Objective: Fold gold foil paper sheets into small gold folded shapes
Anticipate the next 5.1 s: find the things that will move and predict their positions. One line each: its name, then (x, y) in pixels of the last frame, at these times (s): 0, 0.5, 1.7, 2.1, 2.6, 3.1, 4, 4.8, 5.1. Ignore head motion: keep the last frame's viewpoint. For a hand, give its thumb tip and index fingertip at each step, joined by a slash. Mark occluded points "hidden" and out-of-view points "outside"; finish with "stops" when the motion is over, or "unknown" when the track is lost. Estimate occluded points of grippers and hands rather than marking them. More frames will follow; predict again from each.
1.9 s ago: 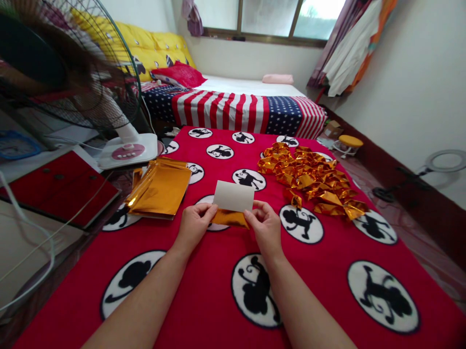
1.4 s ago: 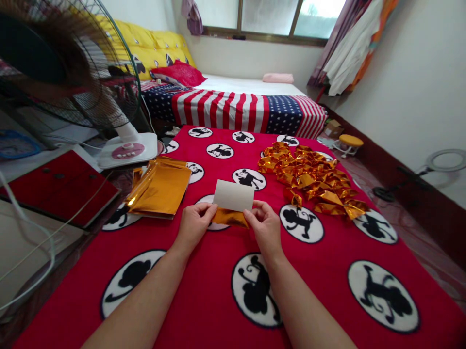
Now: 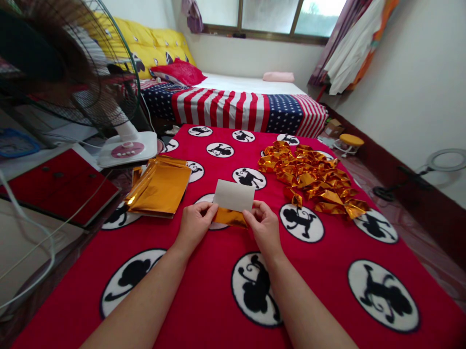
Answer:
left hand: (217, 206)/(218, 213) (218, 206)/(218, 213) (218, 206)/(218, 213) (218, 207)/(219, 212) (218, 207)/(219, 213) (218, 207)/(219, 214) (218, 208)/(218, 213) (216, 213)/(224, 212) (225, 220)/(227, 218)
right hand: (245, 211)/(246, 205) (245, 211)/(246, 205) (245, 211)/(245, 206) (245, 211)/(245, 206) (244, 211)/(245, 206) (245, 211)/(245, 206) (243, 214)/(244, 208) (244, 217)/(243, 216) (243, 216)/(241, 217)

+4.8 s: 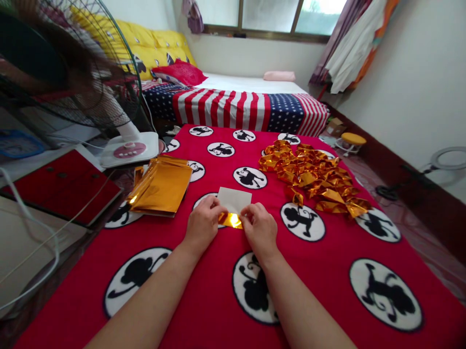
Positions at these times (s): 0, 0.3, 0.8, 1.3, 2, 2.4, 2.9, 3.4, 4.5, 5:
gold foil sheet with white backing: (234, 207) (235, 207) (234, 208) (234, 204) (229, 205) (229, 207) (231, 206) (236, 197) (227, 223) (229, 225)
left hand: (217, 212)/(225, 211) (226, 219)/(228, 216) (220, 223)/(227, 216) (226, 214)/(229, 215) (224, 214)/(223, 216) (232, 219)/(229, 219) (218, 202)/(218, 202) (216, 200)/(210, 189) (227, 212)/(228, 204) (229, 220)/(232, 206)
right hand: (245, 215)/(243, 214) (244, 215)/(242, 216) (241, 228)/(239, 217) (237, 216)/(236, 216) (240, 215)/(240, 217) (237, 217)/(237, 221) (249, 207)/(250, 201) (255, 202)/(254, 213) (242, 212)/(242, 209) (237, 221)/(239, 208)

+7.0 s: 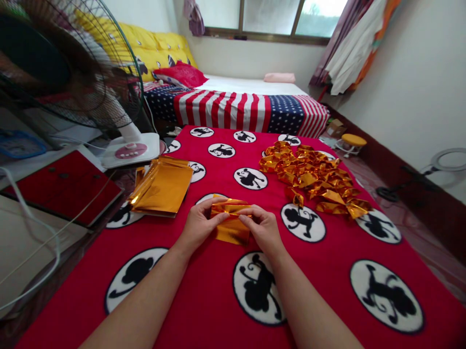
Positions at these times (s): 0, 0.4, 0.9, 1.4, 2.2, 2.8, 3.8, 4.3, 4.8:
left hand: (230, 214)/(228, 202) (229, 213)/(227, 206) (228, 211)/(225, 198) (225, 207)/(216, 191) (224, 207)/(218, 195) (224, 208)/(220, 196) (226, 209)/(222, 202) (228, 213)/(228, 207) (225, 210)/(226, 209)

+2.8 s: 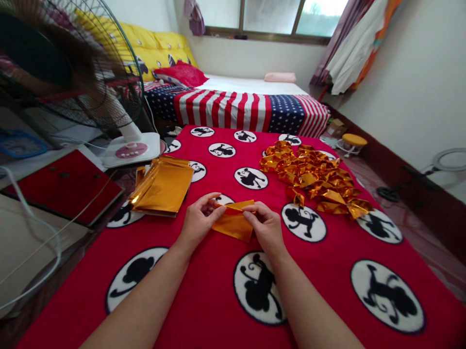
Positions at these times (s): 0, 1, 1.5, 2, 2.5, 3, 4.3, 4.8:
left hand: (225, 208)/(221, 195) (227, 209)/(222, 202) (229, 212)/(228, 207) (226, 210)/(226, 209) (227, 211)/(227, 211) (229, 213)/(230, 213) stops

